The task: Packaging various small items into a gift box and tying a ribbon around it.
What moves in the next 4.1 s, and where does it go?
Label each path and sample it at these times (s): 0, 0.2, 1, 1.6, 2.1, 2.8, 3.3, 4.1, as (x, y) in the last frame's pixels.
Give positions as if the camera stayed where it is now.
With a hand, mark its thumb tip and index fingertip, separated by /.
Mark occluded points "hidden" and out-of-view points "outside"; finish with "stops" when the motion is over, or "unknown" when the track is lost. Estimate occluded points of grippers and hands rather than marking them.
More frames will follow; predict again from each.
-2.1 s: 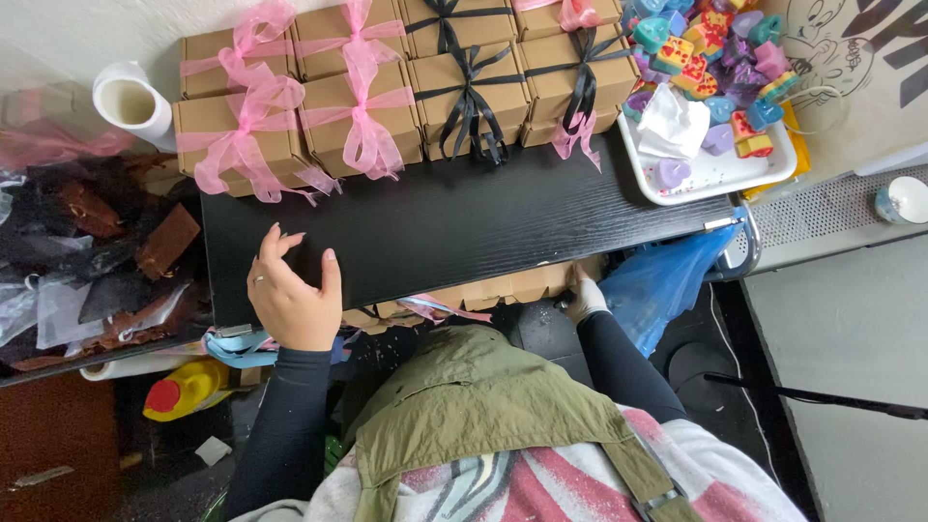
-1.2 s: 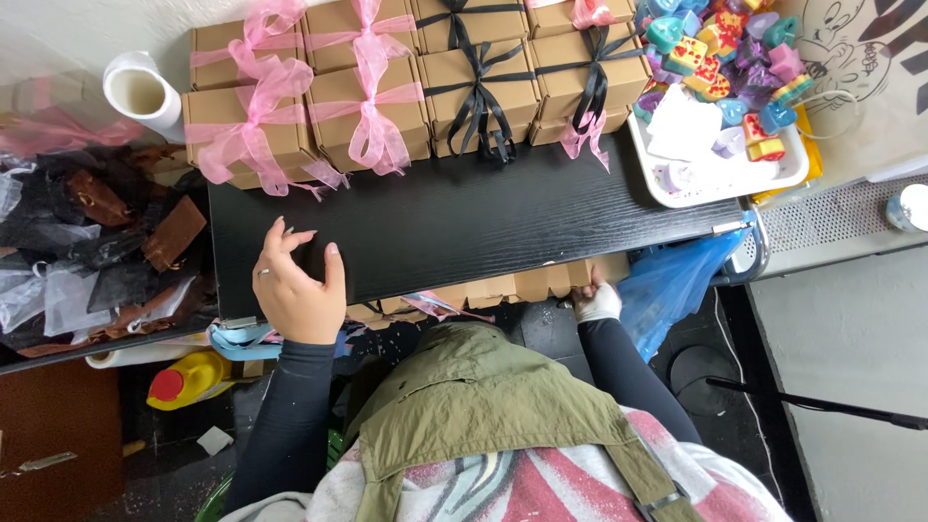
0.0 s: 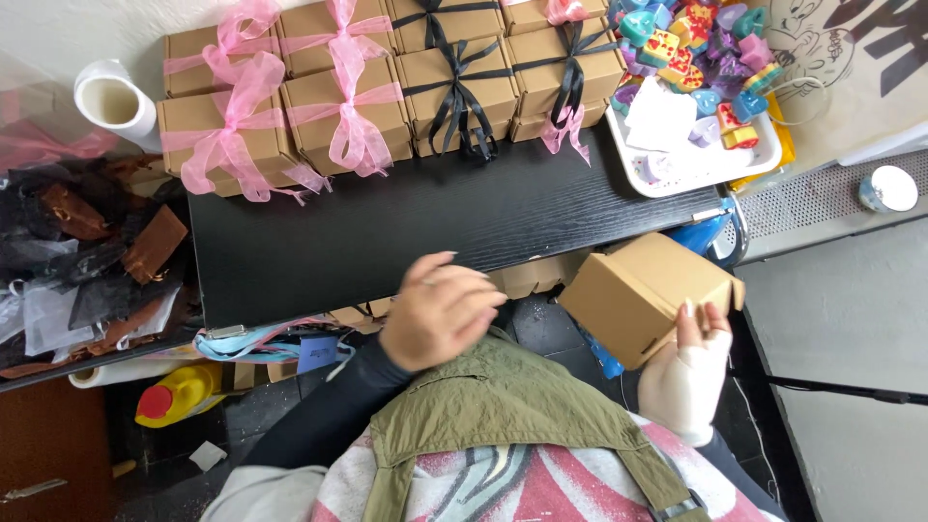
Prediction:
small cardboard box with hinged lid: (641, 297) (695, 279) (451, 193) (445, 184) stops
blue plastic bag: (699, 236) (699, 236) (699, 236) (699, 236) (645, 277) stops
left hand: (489, 311)/(495, 294) (558, 349)/(590, 292) (461, 258)/(470, 237) (497, 349)/(497, 336) (545, 343)/(552, 327) (535, 310)/(541, 278) (535, 316)/(539, 272) (537, 322)/(545, 276)
right hand: (690, 314)/(706, 301) (679, 334)/(743, 318) (503, 296)/(497, 245) (624, 267)/(646, 256) (567, 288)/(560, 293) (534, 323)/(530, 297) (559, 308)/(554, 289) (554, 313)/(554, 291)

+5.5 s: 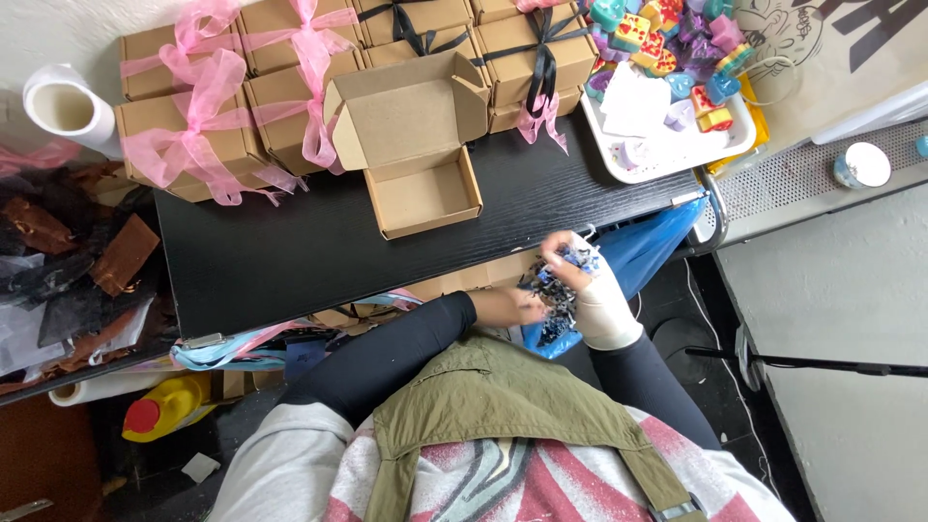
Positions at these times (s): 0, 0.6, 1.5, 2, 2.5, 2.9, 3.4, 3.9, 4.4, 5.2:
small cardboard box with hinged lid: (416, 161) (416, 161) (416, 161) (413, 171) (408, 171) (418, 178) (424, 180) (426, 182) (422, 185) (418, 189)
bunch of blue, black and white shredded paper: (558, 287) (517, 264) (426, 215) (418, 198) (417, 216) (422, 221) (422, 224) (427, 223) (422, 226) (419, 229)
left hand: (542, 313)/(545, 311) (451, 225)/(500, 202) (458, 252)/(425, 167) (431, 267)/(404, 233) (419, 259)/(407, 218) (416, 258)/(387, 227) (416, 278)/(395, 258) (420, 281)/(400, 250) (417, 275)/(396, 263) (418, 286)/(399, 255)
right hand: (552, 260)/(545, 257) (450, 356)/(453, 262) (459, 290)/(463, 236) (435, 283)/(433, 226) (440, 264)/(435, 216) (455, 280)/(464, 230) (452, 293)/(450, 242) (460, 282)/(465, 238) (438, 277)/(457, 253) (443, 290)/(431, 246)

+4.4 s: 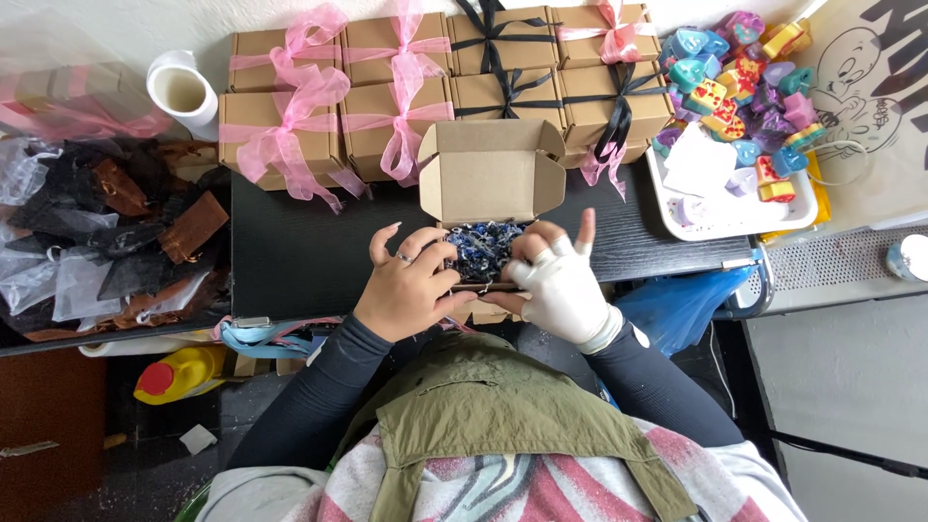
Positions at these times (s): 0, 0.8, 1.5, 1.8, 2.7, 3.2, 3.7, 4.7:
small cardboard box with hinged lid: (490, 212) (486, 215) (487, 217) (483, 211) (477, 220) (476, 221) (473, 219) (494, 210)
yellow square candle with red hearts: (706, 96) (706, 96) (706, 96) (706, 96) (706, 96) (706, 96) (706, 96) (732, 92)
left hand: (471, 296)/(452, 282) (472, 307)/(458, 275) (456, 302)/(439, 293) (466, 301)/(449, 289) (462, 308)/(445, 294) (457, 306)/(450, 283) (460, 302)/(460, 276) (497, 296)/(493, 240)
right hand: (489, 302)/(512, 282) (491, 314)/(487, 271) (513, 309)/(526, 288) (508, 294)/(531, 280) (466, 318)/(474, 289) (476, 317)/(486, 283) (562, 247)/(576, 243) (749, 115)/(765, 90)

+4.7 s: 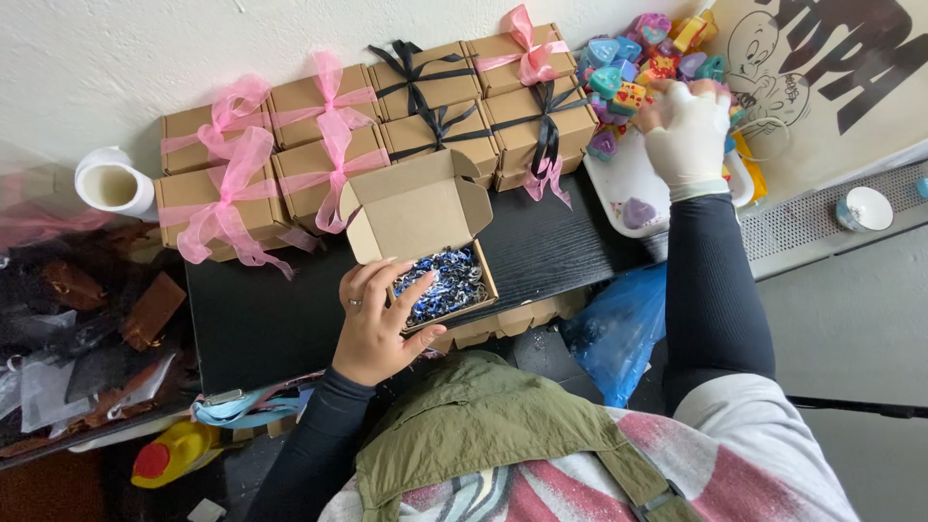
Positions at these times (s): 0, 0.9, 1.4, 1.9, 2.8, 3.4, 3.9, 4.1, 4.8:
white wiping tissue: hidden hidden (502, 262) (435, 390) (511, 325) hidden hidden hidden (491, 309)
yellow square candle with red hearts: (629, 96) (504, 302) (469, 296) (443, 299) (480, 325) (325, 309) (334, 307) stops
lilac heart candle: hidden (589, 117) (589, 117) (589, 117) (589, 117) (589, 117) (609, 116) (552, 203) (469, 353)
left hand: (446, 328)/(430, 276) (507, 346)/(491, 256) (469, 322)/(467, 277) (449, 331)/(445, 284) (487, 341)/(456, 318) (348, 319)/(306, 312) (357, 316)/(301, 293) (378, 316)/(369, 293) (467, 360)/(479, 310)
right hand: (653, 112)/(661, 87) (525, 329)/(502, 269) (514, 277)/(511, 244) (488, 366)/(459, 373) (511, 338)/(498, 336) (606, 119)/(617, 108) (608, 132)/(636, 112) (576, 224)/(584, 190) (501, 364)/(509, 269)

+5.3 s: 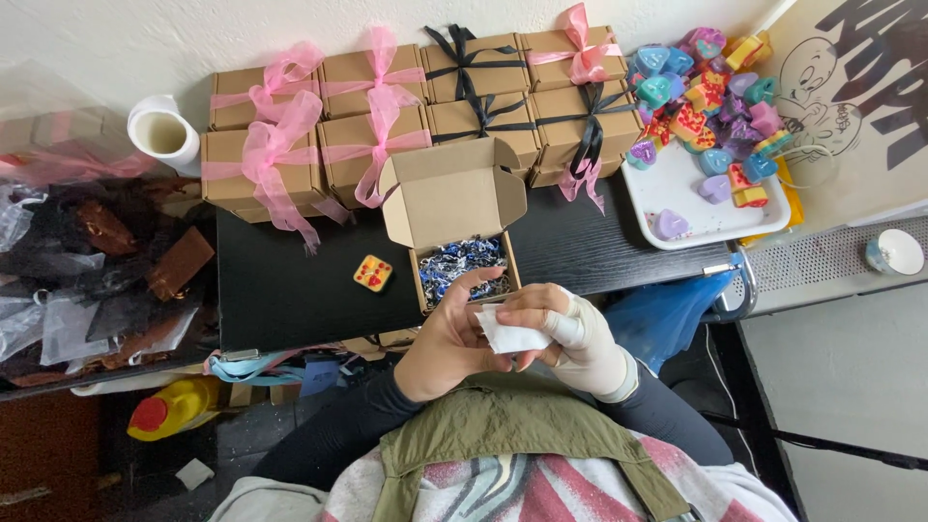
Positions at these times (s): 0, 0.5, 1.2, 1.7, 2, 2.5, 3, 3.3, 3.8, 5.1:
white wiping tissue: (510, 331) (504, 319) (516, 327) (548, 320) hidden hidden hidden (560, 277) (501, 323) (514, 366)
lilac heart candle: (501, 319) (479, 318) (534, 345) (499, 329) (340, 285) stops
lilac heart candle: (670, 223) (670, 223) (670, 223) (670, 223) (670, 223) (686, 197) (574, 282) (489, 346) (484, 338) (507, 338)
left hand: (505, 365)/(500, 277) (515, 341)/(505, 281) (543, 364)/(545, 321) (511, 357)/(506, 306) (363, 301)/(340, 271) (353, 292)/(318, 266) (495, 368)/(519, 325) (484, 363)/(510, 309) (477, 362)/(472, 282) (507, 378)/(509, 326)
right hand: (512, 369)/(502, 313) (503, 343)/(508, 301) (555, 359)/(497, 339) (544, 340)/(545, 327) (661, 210)/(682, 216) (673, 208)/(695, 199) (513, 378)/(489, 344) (550, 345)/(555, 260) (493, 370)/(484, 320) (514, 346)/(494, 344)

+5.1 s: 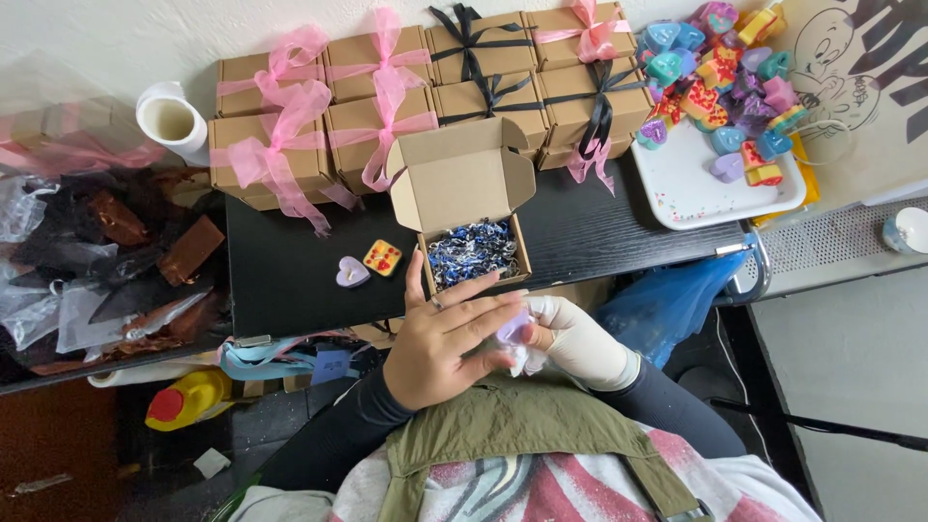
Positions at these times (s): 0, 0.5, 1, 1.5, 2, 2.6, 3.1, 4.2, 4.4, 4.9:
white wiping tissue: (522, 352) (701, 181) (674, 178) stops
lilac heart candle: (515, 325) (400, 298) (306, 291) (317, 261) stops
sheer white organza pouch: (88, 316) (88, 316) (88, 316) (88, 316) (68, 310) (81, 308) (69, 305) (38, 292) (46, 296) (5, 271)
left hand: (515, 364)/(517, 311) (424, 313)/(396, 272) (321, 302)/(297, 272) (215, 281)/(201, 254) (146, 299)/(128, 284) (154, 298)/(59, 277) (116, 329)/(91, 334) (45, 306)/(32, 310) (62, 303)/(2, 326) (19, 305)/(22, 300)
right hand: (521, 333)/(501, 332) (655, 202)/(696, 168) (566, 234)/(577, 220) (547, 230)/(549, 232) (541, 231)/(544, 233) stops

